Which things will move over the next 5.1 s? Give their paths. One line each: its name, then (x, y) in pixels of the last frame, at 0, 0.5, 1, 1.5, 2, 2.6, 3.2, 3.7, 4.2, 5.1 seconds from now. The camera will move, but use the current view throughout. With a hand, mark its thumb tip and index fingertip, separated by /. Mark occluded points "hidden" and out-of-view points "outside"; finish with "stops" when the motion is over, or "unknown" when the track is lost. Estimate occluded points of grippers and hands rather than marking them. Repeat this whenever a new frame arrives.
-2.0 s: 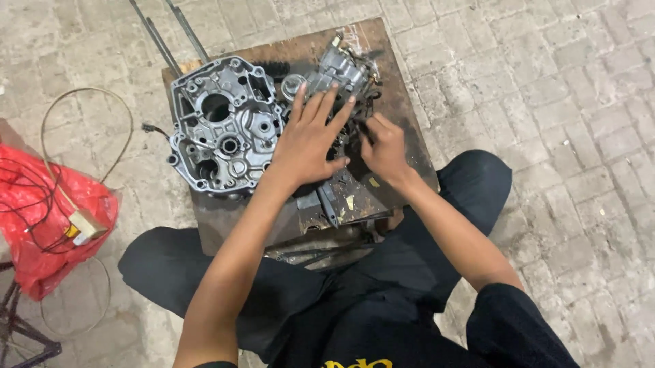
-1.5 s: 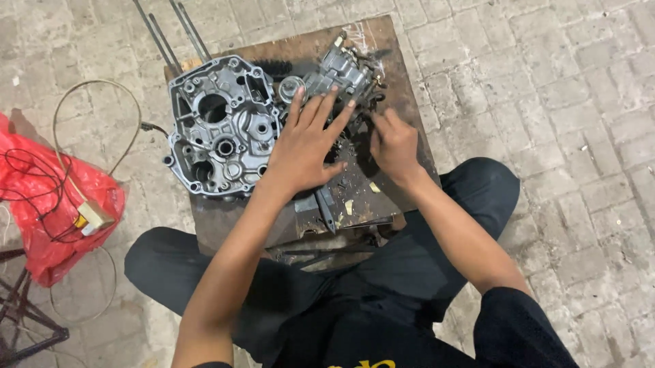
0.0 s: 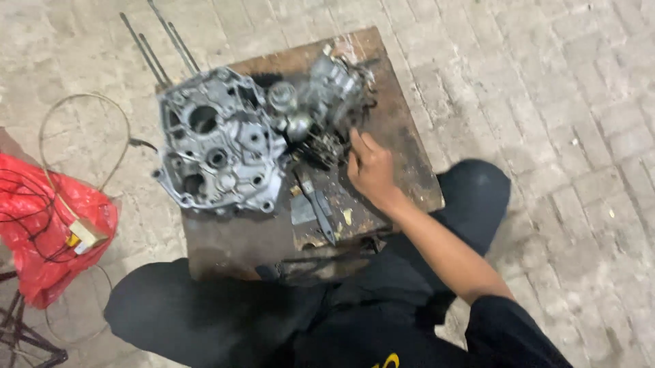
right hand: (358, 148)/(351, 132) (355, 153)/(348, 139) (357, 158)/(351, 139) (355, 155)/(351, 138) (354, 153)/(347, 138) (353, 157)/(346, 143) (359, 165)/(353, 146) (367, 160)/(360, 147) (364, 160)/(361, 155) (369, 152)/(363, 155)

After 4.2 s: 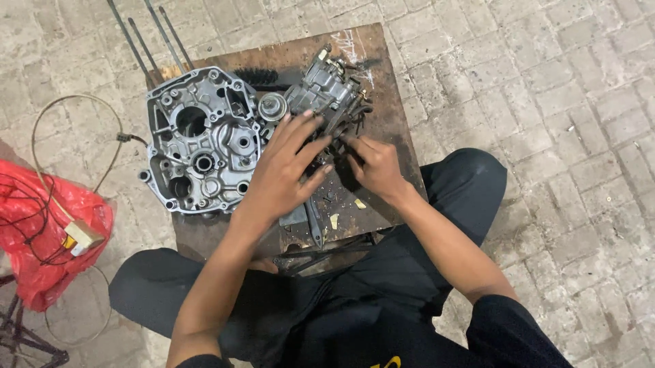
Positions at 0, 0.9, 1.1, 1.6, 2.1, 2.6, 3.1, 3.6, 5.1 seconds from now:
left hand: (331, 166)/(329, 138) (326, 148)/(339, 109) (325, 147)/(339, 108) (323, 144)/(338, 107) (322, 146)/(338, 108) (323, 146)/(338, 108) (320, 148)/(337, 105) (320, 149)/(337, 107) (326, 148)/(341, 113)
right hand: (348, 149)/(344, 144) (351, 141)/(345, 144) (350, 142)/(345, 141) (347, 141)/(339, 136) (342, 142)/(338, 139) (343, 140)/(341, 140) (353, 147)/(349, 132) (347, 149)/(339, 139) (356, 139)/(345, 130)

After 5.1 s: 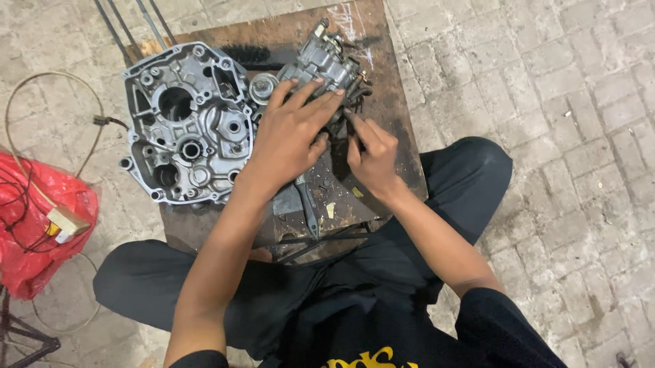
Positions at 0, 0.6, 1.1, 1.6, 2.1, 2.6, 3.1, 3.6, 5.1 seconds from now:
small dark metal tool: hidden hidden hidden hidden (355, 134) (367, 119) (365, 124) (363, 128) (354, 131)
right hand: (357, 123)/(345, 113) (361, 120)/(345, 109) (356, 122)/(343, 112) (354, 125)/(343, 116) (356, 125)/(345, 126) (359, 118)/(358, 113) (361, 123)/(360, 133) (356, 121)/(362, 134) (348, 139)/(351, 126)

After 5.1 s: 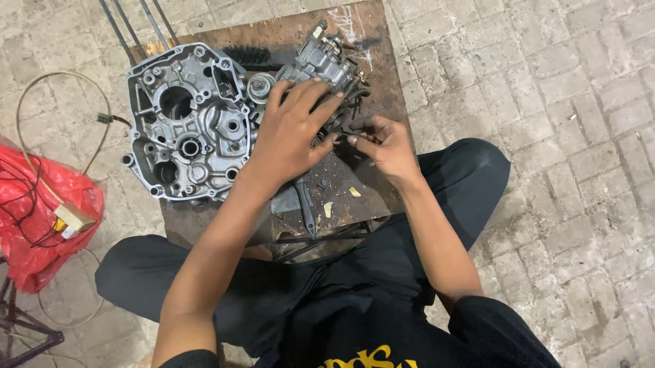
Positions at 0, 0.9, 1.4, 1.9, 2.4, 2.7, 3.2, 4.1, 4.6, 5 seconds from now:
small dark metal tool: (355, 133) (349, 130) (355, 137) (354, 137) (359, 129) (365, 117) (364, 117) (363, 121) (362, 127) (365, 127)
left hand: (331, 137)/(340, 102) (335, 143)/(334, 133) (333, 142)/(338, 132) (331, 147)/(336, 139) (330, 137)/(341, 122) (321, 130)/(348, 94) (325, 127)/(350, 88) stops
right hand: (349, 140)/(352, 128) (351, 131)/(357, 149) (353, 145)/(354, 151) (352, 153)/(356, 151) (357, 135)/(355, 138) (357, 122)/(368, 111) (358, 116)/(359, 119) (353, 116)/(357, 121) (352, 121)/(355, 127) (355, 121)/(358, 125)

